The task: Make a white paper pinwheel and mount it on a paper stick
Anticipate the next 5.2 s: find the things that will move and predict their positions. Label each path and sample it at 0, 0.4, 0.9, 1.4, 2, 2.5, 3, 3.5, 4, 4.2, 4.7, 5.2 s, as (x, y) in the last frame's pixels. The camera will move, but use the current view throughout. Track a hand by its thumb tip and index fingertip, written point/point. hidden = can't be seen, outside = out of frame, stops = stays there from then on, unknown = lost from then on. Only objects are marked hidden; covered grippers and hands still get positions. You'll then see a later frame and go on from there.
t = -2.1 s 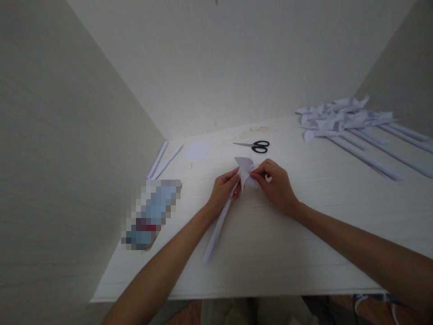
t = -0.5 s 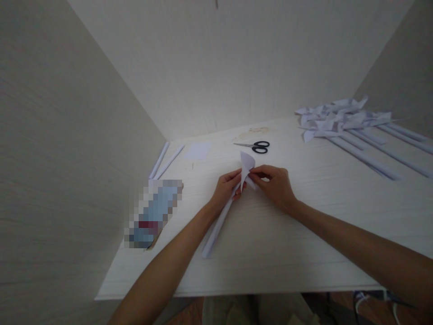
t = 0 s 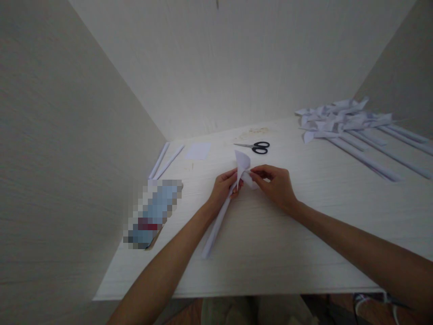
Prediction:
white paper pinwheel on a paper stick: (227, 200) (229, 204) (230, 200) (230, 189) (236, 181) (233, 176) stops
left hand: (242, 175)/(247, 170) (245, 177)/(250, 172) (245, 174)/(249, 178) (220, 166)/(220, 166) (235, 172)/(235, 169) (231, 170)/(230, 166) (233, 169)/(231, 167) (235, 171)/(233, 169) (232, 170)/(231, 168) (230, 171)/(230, 169) (235, 170)/(233, 168) (228, 168)/(230, 167)
right hand: (252, 174)/(249, 175) (254, 176)/(250, 179) (253, 174)/(251, 176) (237, 192)/(248, 196) (239, 192)/(245, 188) (240, 192)/(241, 200) (242, 192)/(243, 195) (242, 191)/(245, 197) (241, 190)/(242, 199) (243, 189)/(244, 199) (244, 191)/(245, 195) (242, 187)/(242, 198)

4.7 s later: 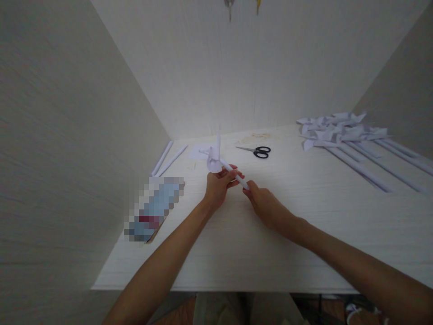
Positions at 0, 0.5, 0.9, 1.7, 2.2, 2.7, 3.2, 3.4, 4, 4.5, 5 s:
white paper pinwheel on a paper stick: (237, 177) (235, 178) (235, 179) (237, 180) (240, 184) (242, 186) (241, 186) (241, 184) (243, 181) stops
left hand: (237, 171)/(235, 169) (232, 169)/(233, 168) (232, 168)/(232, 168) (235, 173)/(237, 170) (240, 178)/(241, 174) (242, 179)/(243, 176) (242, 178)/(243, 176) stops
right hand: (244, 192)/(245, 196) (243, 188)/(243, 198) (241, 187)/(237, 196) (242, 189)/(239, 198) (244, 191)/(243, 192) (247, 187)/(247, 197) (245, 187)/(247, 196) (245, 187)/(245, 195) (241, 193)/(246, 197) (243, 190)/(242, 186) (247, 187)/(244, 182)

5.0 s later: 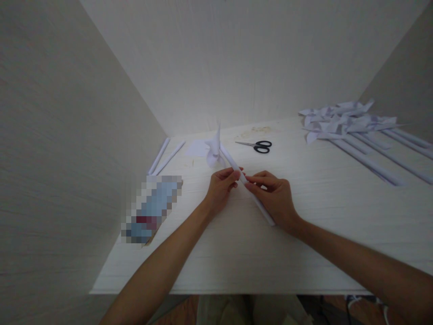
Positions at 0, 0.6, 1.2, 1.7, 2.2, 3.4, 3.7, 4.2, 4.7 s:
white paper pinwheel on a paper stick: (242, 176) (243, 179) (242, 179) (244, 182) (245, 184) (244, 186) (241, 184) (245, 180) (244, 181)
left hand: (241, 172)/(242, 170) (244, 175)/(245, 173) (244, 174)/(244, 177) (246, 176)/(246, 177) (248, 177)/(245, 183) (248, 178)/(245, 184) (246, 176)/(243, 181) (244, 178)/(247, 173) (243, 177)/(247, 173)
right hand: (246, 185)/(244, 179) (247, 182)/(251, 186) (250, 177)/(251, 182) (249, 183)/(248, 189) (252, 184)/(253, 189) (248, 191)/(247, 195) (245, 198)/(244, 204) (251, 179)/(256, 185) (247, 184)/(254, 188)

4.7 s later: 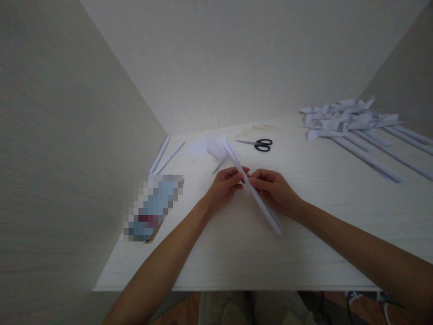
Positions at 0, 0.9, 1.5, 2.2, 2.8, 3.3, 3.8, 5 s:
white paper pinwheel on a paper stick: (246, 179) (245, 182) (244, 178) (241, 173) (236, 173) (228, 164) (263, 148) outside
left hand: (244, 175)/(248, 171) (243, 180)/(247, 174) (249, 183)/(251, 175) (243, 175)/(244, 168) (240, 173)/(241, 170) (237, 167)/(237, 165) (238, 168)/(241, 168) (239, 172)/(241, 170)
right hand: (248, 181)/(255, 186) (249, 188)/(253, 184) (247, 189)/(255, 185) (243, 187)/(252, 187) (238, 194)/(239, 189) (246, 184)/(247, 183) (285, 171)/(287, 171) outside

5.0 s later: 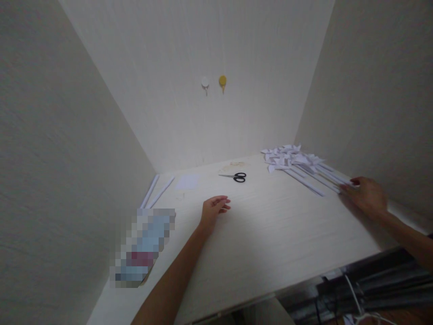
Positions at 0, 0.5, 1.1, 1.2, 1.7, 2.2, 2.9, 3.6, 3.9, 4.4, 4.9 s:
square white paper sheet: (187, 181) (187, 181) (187, 181) (187, 181) (192, 181) (192, 180) (193, 178) (233, 191) (229, 200) (222, 200) (231, 208)
left hand: (226, 200)/(227, 198) (227, 202)/(228, 201) (231, 207)/(233, 206) (230, 206)/(233, 205) (199, 183)/(196, 181) unknown
right hand: (341, 184)/(349, 181) (248, 202)/(254, 207) (233, 208)/(236, 213) (234, 208)/(236, 213) (234, 207)/(236, 213) (234, 207)/(237, 213) (233, 207)/(237, 213) (237, 190)/(238, 195) (234, 199)/(245, 204) (237, 205)/(230, 208) (232, 205)/(234, 208)

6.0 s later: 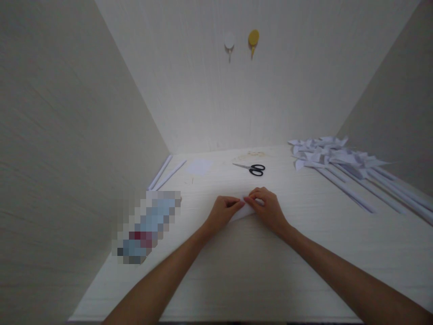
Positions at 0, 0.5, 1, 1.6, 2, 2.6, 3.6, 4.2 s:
square white paper sheet: (242, 209) (240, 195) (245, 196) (245, 195) (245, 196) (245, 196) (239, 196) (240, 193)
left hand: (245, 203)/(247, 210) (235, 191)/(238, 196) (239, 193)/(243, 196) (238, 193)/(242, 197) (238, 193)/(243, 197) (237, 193)/(243, 197) (232, 191)/(236, 195) (248, 199)/(244, 195)
right hand: (245, 196)/(248, 206) (246, 192)/(252, 181) (239, 199)/(240, 196) (239, 198)/(240, 195) (239, 198)/(240, 196) (238, 198)/(239, 195) (241, 197)/(244, 201) (245, 195)/(251, 201)

